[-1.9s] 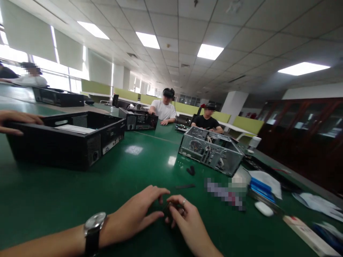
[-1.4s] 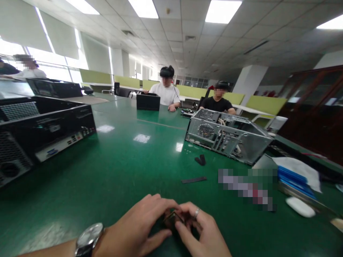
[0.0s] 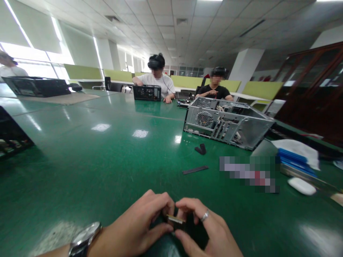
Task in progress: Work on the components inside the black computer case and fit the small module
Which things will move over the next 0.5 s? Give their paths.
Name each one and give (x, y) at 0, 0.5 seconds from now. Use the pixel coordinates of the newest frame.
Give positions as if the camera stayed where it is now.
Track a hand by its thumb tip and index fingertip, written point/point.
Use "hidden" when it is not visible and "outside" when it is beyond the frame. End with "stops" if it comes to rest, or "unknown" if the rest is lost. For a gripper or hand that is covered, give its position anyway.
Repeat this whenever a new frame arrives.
left hand: (168, 224)/(170, 223) (171, 220)/(177, 214)
right hand: (183, 229)/(175, 208) (191, 217)/(186, 194)

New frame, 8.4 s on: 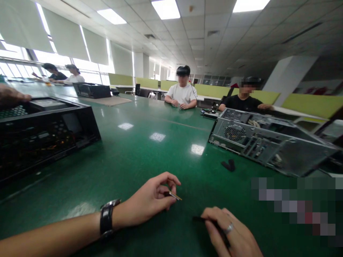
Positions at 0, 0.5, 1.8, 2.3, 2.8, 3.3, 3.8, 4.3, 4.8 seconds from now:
small gold-edged module: (174, 196) (177, 204) (179, 217) (180, 220) stops
flat black strip: (206, 221) (190, 221) (187, 226) (186, 227) (187, 225) (187, 227) (185, 224) stops
left hand: (179, 199)/(180, 186) (175, 211)/(184, 208) (175, 218)/(185, 220) (175, 220)/(186, 224) (177, 219)/(187, 223) (178, 221)/(188, 225) stops
right hand: (210, 223)/(201, 220) (201, 227)/(186, 210) (206, 239)/(187, 220) (204, 241)/(187, 223) stops

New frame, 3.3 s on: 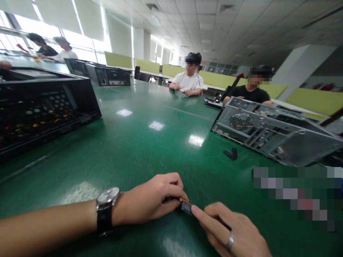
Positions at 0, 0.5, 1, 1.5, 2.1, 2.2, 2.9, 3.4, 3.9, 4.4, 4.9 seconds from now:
small gold-edged module: (184, 201) (184, 200) (185, 199) (184, 201) (184, 204) (185, 206) (183, 209) stops
flat black strip: (189, 209) (188, 207) (188, 207) (186, 207) (194, 214) (194, 215) (192, 217) (190, 216) (189, 216) (179, 215) (195, 218)
left hand: (180, 203)/(190, 207) (179, 203)/(190, 207) (181, 202)/(190, 206) (182, 204)/(191, 207) (181, 206)/(187, 208) (179, 208)/(185, 211) (180, 209)/(180, 212) (182, 212)/(179, 217) (183, 212)/(178, 218) (181, 216)/(178, 215) (182, 216)/(180, 216)
right hand: (209, 222)/(190, 208) (208, 220)/(188, 205) (208, 220)/(189, 206) (208, 220)/(189, 208) (213, 223)/(197, 214) (212, 221)/(197, 215) (207, 226)/(193, 215) (206, 223)/(192, 215) (203, 223)/(188, 216) (198, 221)/(184, 213) (208, 222)/(193, 215)

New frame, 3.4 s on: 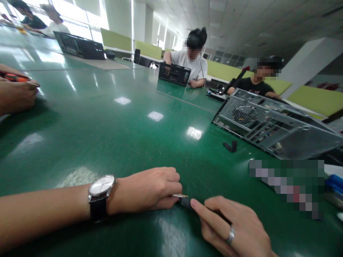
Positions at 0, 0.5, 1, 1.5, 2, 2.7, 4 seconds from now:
small gold-edged module: (180, 196) (181, 197) (179, 196) (179, 197) (180, 197) (181, 196) (194, 186)
flat black strip: (188, 203) (187, 203) (177, 202) (193, 206) (190, 204) (188, 203) hidden
left hand: (180, 199)/(176, 204) (181, 199)/(176, 205) (178, 203)/(175, 202) (179, 203)/(177, 203) (180, 201)/(177, 203) (178, 201)/(175, 202) (180, 174)/(190, 156)
right hand: (204, 210)/(189, 203) (200, 210)/(186, 203) (195, 209)/(182, 200) (205, 210)/(191, 203) (200, 211)/(188, 202) (199, 208)/(185, 200) (192, 189)/(191, 191)

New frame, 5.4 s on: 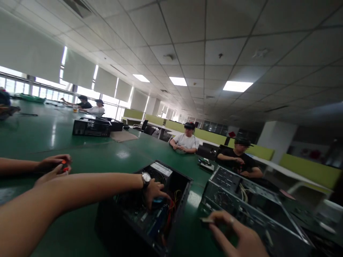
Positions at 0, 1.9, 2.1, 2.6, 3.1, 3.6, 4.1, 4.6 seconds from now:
small gold-edged module: hidden hidden hidden (129, 216) outside outside outside outside
black computer case with teal fan: (147, 211) (141, 197) (127, 193) (105, 176) (106, 184) stops
left hand: (148, 213)/(167, 201) (129, 219)/(124, 225) (111, 201)/(112, 200) (114, 185)/(113, 185) outside outside outside outside

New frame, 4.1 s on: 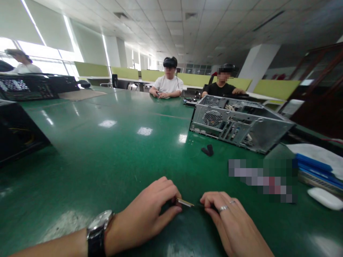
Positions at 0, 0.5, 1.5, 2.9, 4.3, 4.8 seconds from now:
small gold-edged module: (185, 203) (187, 216) (187, 219) (187, 220) (186, 215) (187, 215)
flat black strip: (199, 206) (193, 223) (190, 223) (190, 227) (195, 222) (193, 221)
left hand: (178, 206)/(179, 209) (180, 217)/(179, 221) (182, 222)/(180, 228) (182, 223)/(179, 231) (178, 214)/(180, 215) (180, 214)/(178, 221)
right hand: (208, 206)/(206, 211) (206, 231)/(196, 228) (201, 233)/(190, 226) (209, 238)/(191, 224) (208, 226)/(196, 222) (209, 228)/(198, 222)

